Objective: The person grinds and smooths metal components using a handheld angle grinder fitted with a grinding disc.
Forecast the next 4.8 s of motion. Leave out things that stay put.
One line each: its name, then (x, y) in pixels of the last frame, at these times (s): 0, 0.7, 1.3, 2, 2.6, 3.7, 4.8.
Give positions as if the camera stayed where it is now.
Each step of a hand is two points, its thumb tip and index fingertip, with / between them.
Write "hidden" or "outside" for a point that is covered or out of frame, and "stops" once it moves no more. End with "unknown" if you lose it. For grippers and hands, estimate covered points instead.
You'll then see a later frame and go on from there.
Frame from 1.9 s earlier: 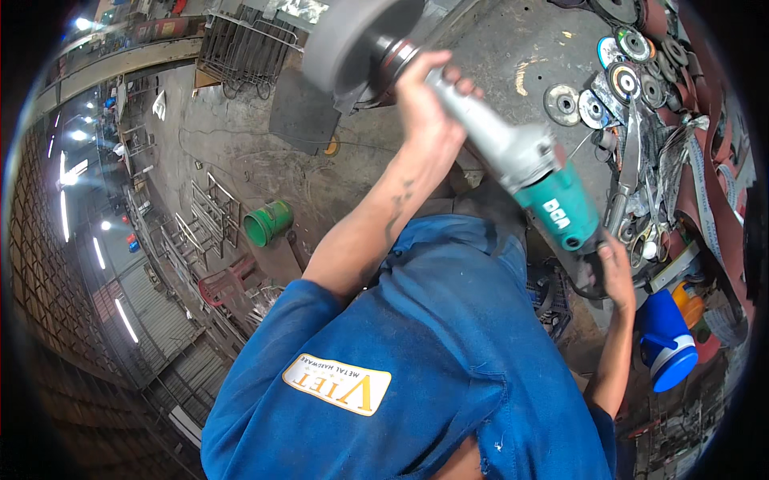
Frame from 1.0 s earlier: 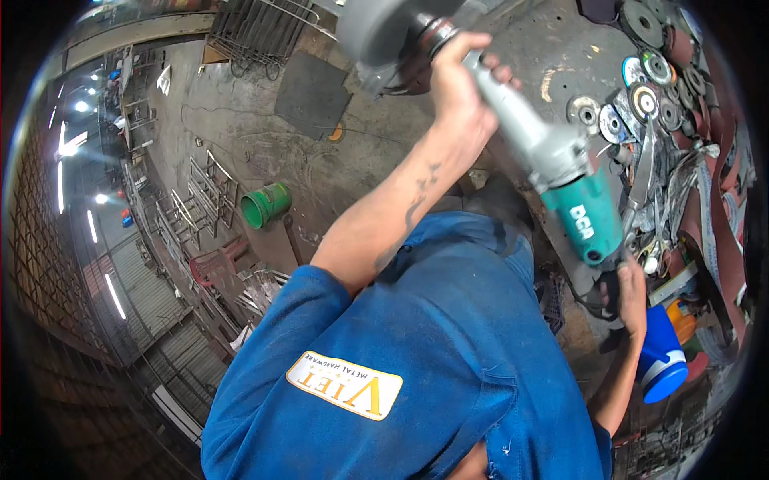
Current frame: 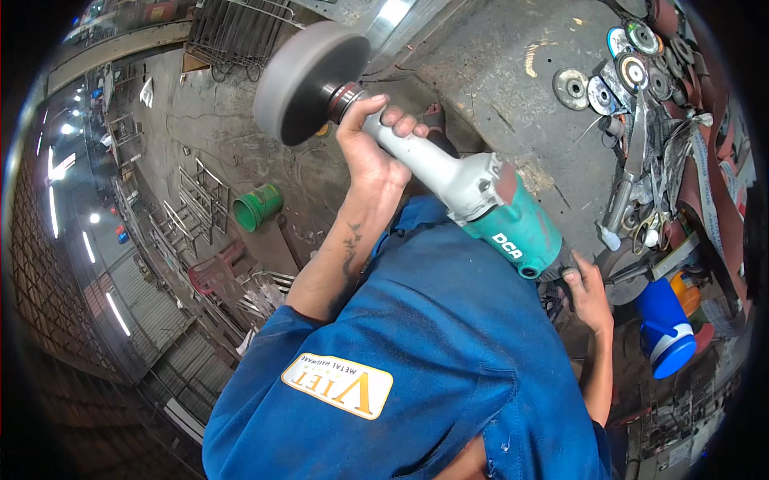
teal and silver grinder with gray wheel: (460, 184) (435, 196) (302, 108) (298, 57) (280, 82) (554, 91) (559, 83)
left hand: (378, 96)/(381, 102) (344, 136)/(354, 132) (246, 67)/(259, 53) (281, 5)/(290, 2) (226, 36)/(242, 22) outside outside
right hand: (565, 270)/(572, 250) (556, 258)/(562, 243) (362, 190)/(395, 182) (319, 125)/(333, 143) (335, 196)/(388, 189) (632, 220)/(628, 201) (642, 209)/(632, 194)

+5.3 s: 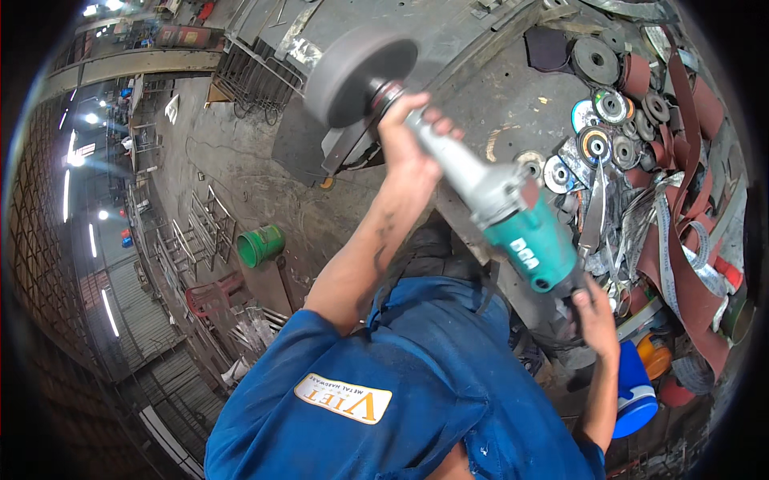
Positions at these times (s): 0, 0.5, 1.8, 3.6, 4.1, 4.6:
teal and silver grinder with gray wheel: (484, 186) (468, 205) (412, 258) (466, 212) (416, 255) (454, 222)
left hand: (423, 96)/(419, 103) (405, 116)/(404, 122) (346, 190)/(352, 188) (403, 128)/(405, 131) (353, 188)/(357, 186) (387, 143)/(389, 148)
right hand: (574, 289)/(572, 275) (562, 300)/(566, 282) (509, 329)/(521, 309) (551, 305)/(551, 292) (509, 328)/(522, 307) (543, 312)/(544, 299)

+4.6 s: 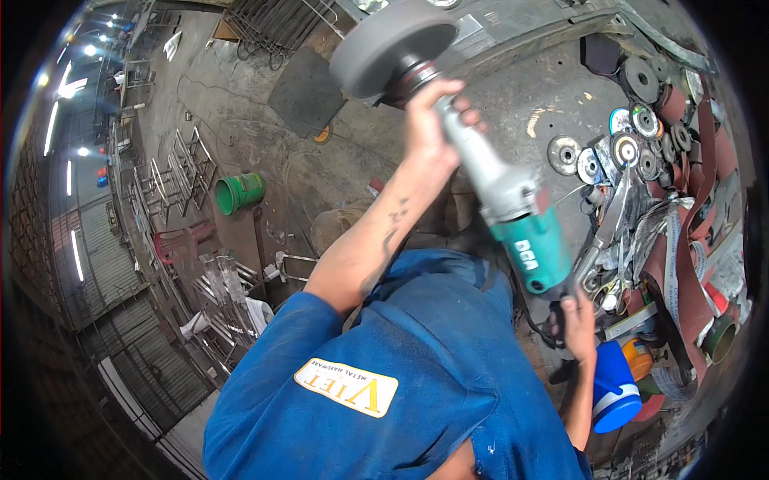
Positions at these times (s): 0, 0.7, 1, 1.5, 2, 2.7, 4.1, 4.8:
teal and silver grinder with gray wheel: (497, 184) (515, 173) (444, 213) (494, 186) (513, 175) (486, 193) (514, 170) (499, 176)
left hand: (455, 83)/(451, 90) (474, 68)/(469, 74) (390, 121)/(395, 123) (447, 85)/(444, 89) (467, 72)/(463, 78) (434, 95)/(437, 98) (475, 66)/(471, 72) (463, 73)/(453, 79)
right hand: (560, 294)/(557, 283) (578, 290)/(572, 277) (523, 313)/(535, 296) (558, 298)/(555, 282) (571, 291)/(567, 279) (552, 301)/(559, 285) (577, 281)/(573, 269) (570, 283)/(566, 271)

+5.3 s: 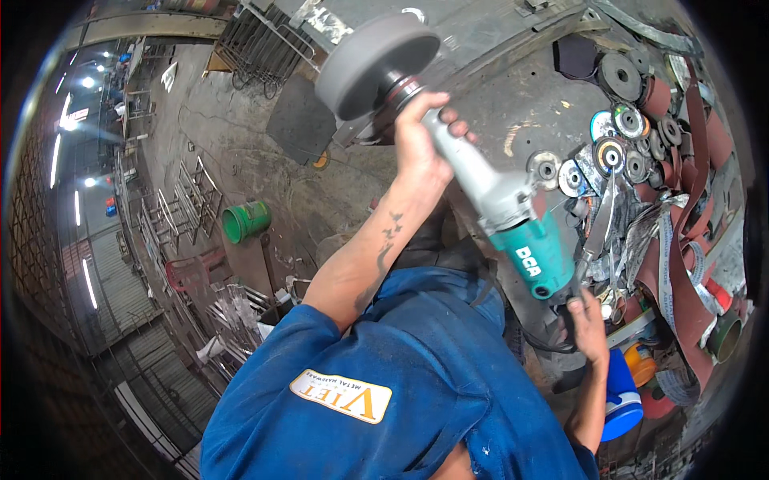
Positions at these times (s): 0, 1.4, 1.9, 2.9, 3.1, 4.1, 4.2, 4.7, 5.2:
teal and silver grinder with gray wheel: (493, 192) (422, 243) (511, 182) (506, 185) (429, 241) (420, 250) (426, 244) (503, 192) (460, 223)
left hand: (441, 95)/(436, 99) (361, 161)/(367, 160) (455, 76)/(452, 81) (451, 85)/(448, 89) (368, 157)/(372, 157) (361, 171)/(366, 170) (369, 163)/(372, 164) (449, 92)/(446, 97) (404, 133)/(403, 137)
right hand: (570, 296)/(565, 285) (508, 334)/(523, 319) (583, 298)/(575, 286) (576, 300)/(570, 287) (511, 328)/(523, 313) (505, 331)/(519, 309) (510, 328)/(520, 311) (575, 296)/(568, 289) (538, 314)/(537, 303)

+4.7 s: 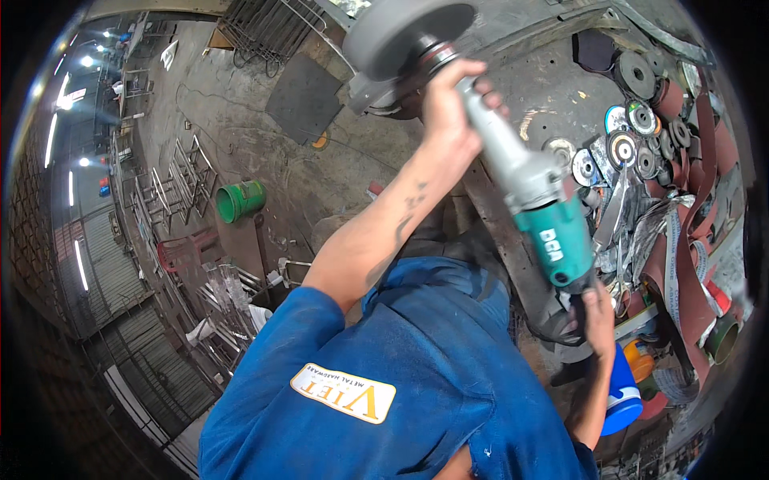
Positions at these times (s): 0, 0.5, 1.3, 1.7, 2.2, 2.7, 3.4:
teal and silver grinder with gray wheel: (523, 173) (477, 202) (441, 223) (561, 155) (435, 225) (542, 165) (536, 162)
left hand: (478, 65)/(472, 71) (427, 103)/(424, 107) (385, 136)/(383, 142) (517, 45)/(508, 51) (382, 136)/(382, 139) (500, 53)/(492, 60) (494, 52)/(487, 59)
right hand: (586, 285)/(577, 278) (548, 301)/(545, 291) (521, 313)/(527, 298) (614, 272)/(597, 275) (517, 316)/(520, 301) (599, 282)/(585, 277) (598, 281)/(587, 277)

